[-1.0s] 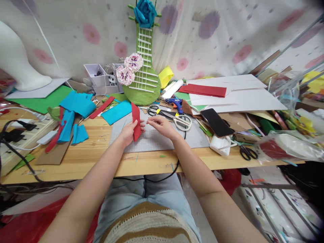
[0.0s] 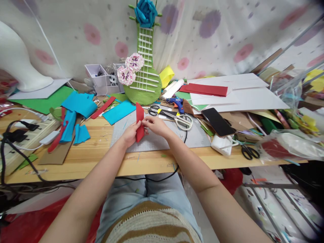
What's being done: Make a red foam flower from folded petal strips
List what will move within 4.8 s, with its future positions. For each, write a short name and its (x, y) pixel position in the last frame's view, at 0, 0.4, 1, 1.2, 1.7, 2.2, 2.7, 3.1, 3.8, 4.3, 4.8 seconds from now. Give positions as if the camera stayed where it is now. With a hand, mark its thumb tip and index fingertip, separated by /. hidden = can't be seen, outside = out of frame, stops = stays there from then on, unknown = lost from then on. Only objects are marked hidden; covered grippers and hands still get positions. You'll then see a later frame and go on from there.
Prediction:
left hand: (143, 121)/(145, 122) (145, 121)/(146, 123) (143, 120)/(145, 124) (143, 119)/(145, 123) (142, 118)/(146, 116) (142, 119)/(146, 120) (143, 119)/(141, 121) (141, 119)/(138, 121) (141, 119)/(140, 120) (141, 118)/(136, 119) (141, 119)/(139, 119)
right hand: (143, 121)/(142, 126) (143, 121)/(142, 125) (142, 121)/(142, 125) (142, 122)/(142, 126) (145, 121)/(148, 122) (147, 121)/(143, 123) (145, 122)/(142, 122) (144, 122)/(146, 122) (145, 120)/(142, 122) stops

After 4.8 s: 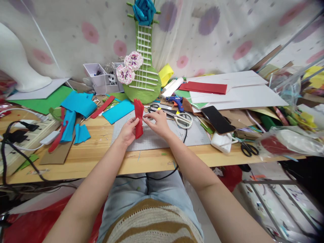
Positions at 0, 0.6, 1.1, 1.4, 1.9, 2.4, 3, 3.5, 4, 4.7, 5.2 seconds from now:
folded red petal strip bundle: (139, 119) (139, 119) (140, 118) (139, 117) (136, 119) (139, 120) (137, 121) (137, 121) (136, 122) stops
left hand: (141, 118)/(139, 118) (142, 117)/(138, 117) (141, 118)/(139, 119) (141, 118)/(139, 121) (135, 118)/(134, 121) (138, 120)/(136, 120) (141, 118)/(138, 117) (140, 116)/(138, 119) (137, 117)/(138, 119) (130, 111)/(140, 118) (136, 116)/(139, 119)

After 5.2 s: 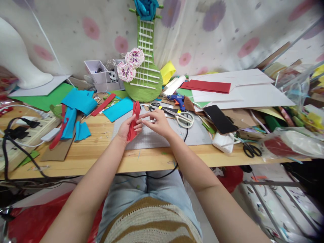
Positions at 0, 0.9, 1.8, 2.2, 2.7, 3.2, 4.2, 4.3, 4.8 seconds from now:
folded red petal strip bundle: (134, 122) (138, 121) (139, 122) (138, 121) (137, 122) (139, 122) stops
left hand: (136, 114)/(139, 117) (140, 114)/(139, 118) (139, 114)/(140, 118) (143, 117)/(140, 118) (137, 114)/(138, 118) (137, 113)/(145, 115) (140, 116)/(145, 116) (140, 116)/(145, 116) (146, 119)/(145, 117)
right hand: (141, 121)/(141, 119) (145, 120)/(146, 119) (146, 119)/(146, 119) (146, 119)/(146, 118) (140, 122)/(142, 123) (139, 122)/(139, 122) (145, 117)/(146, 115) stops

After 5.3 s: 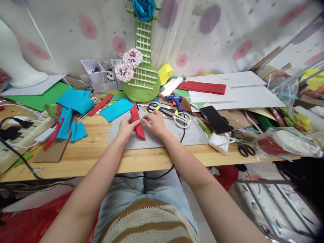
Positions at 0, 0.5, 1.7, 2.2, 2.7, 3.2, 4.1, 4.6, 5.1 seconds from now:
folded red petal strip bundle: (137, 122) (136, 122) (136, 110) (135, 115) (135, 114) (138, 117) (140, 118) (133, 114) (132, 114)
white-handled scissors: (178, 118) (177, 118) (170, 121) (148, 119) (167, 121) (164, 120) (162, 121) (176, 121) (178, 121)
small white thread spool: hidden (144, 122) (137, 122) (141, 124) (138, 124) (136, 124) stops
left hand: (142, 120)/(138, 119) (138, 118)/(136, 118) (135, 113)/(133, 111) (136, 114)/(134, 115) (137, 113)/(133, 113) (143, 115)/(139, 115) (145, 117)/(142, 117) (135, 111)/(133, 111) (134, 111)/(131, 112)
right hand: (142, 119)/(143, 120) (177, 119)/(178, 113) (164, 125)/(170, 119) (138, 127)/(145, 122) (161, 130)/(167, 122) (159, 128)/(165, 122) (158, 126)/(163, 121) (179, 123)/(179, 120) (136, 122)/(138, 119)

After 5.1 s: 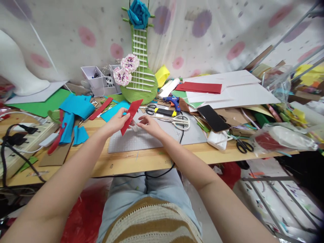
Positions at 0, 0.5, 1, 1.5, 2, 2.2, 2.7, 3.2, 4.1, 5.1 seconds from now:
folded red petal strip bundle: (131, 116) (129, 117) (129, 120) (133, 118) (131, 119) (131, 119) (132, 118) (134, 120) (145, 125) (148, 125)
small white thread spool: (134, 126) (135, 124) (136, 124) (154, 114) (169, 106) stops
left hand: (133, 113)/(130, 114) (131, 114)/(129, 115) (130, 118)/(130, 118) (134, 117)/(131, 118) (132, 118)/(129, 119) (132, 118)/(130, 119) (132, 118)/(130, 119) (134, 119)/(133, 120) (146, 124)/(146, 118) (143, 126)/(147, 125)
right hand: (136, 124)/(137, 121) (137, 123)/(136, 115) (138, 120)/(137, 116) (157, 104)/(158, 101) (137, 121)/(136, 121) (135, 120)/(134, 120) (134, 119)/(134, 119) (134, 121)/(136, 123) (144, 118)/(144, 112) (147, 119)/(146, 118)

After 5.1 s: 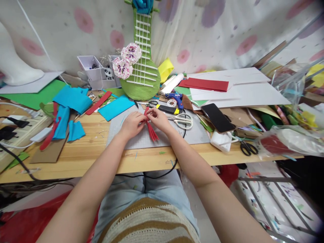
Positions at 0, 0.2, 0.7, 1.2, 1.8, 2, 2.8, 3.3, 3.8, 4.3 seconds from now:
folded red petal strip bundle: (149, 122) (149, 123) (148, 124) (145, 125) (145, 126) (145, 127) (143, 121) (143, 124) stops
left hand: (144, 123)/(148, 122) (143, 124)/(148, 124) (142, 124)/(147, 123) (142, 123)/(145, 121) (143, 129)/(146, 124) (144, 127)/(145, 125) (141, 122)/(143, 121) (140, 123)/(141, 123) stops
right hand: (148, 116)/(147, 115) (149, 119)/(148, 116) (149, 125)/(147, 122) (147, 127)/(146, 122) (146, 128)/(146, 122) (145, 130)/(145, 123) (145, 122)/(145, 121) (145, 124)/(146, 123) (145, 124)/(145, 122) (146, 121)/(148, 122)

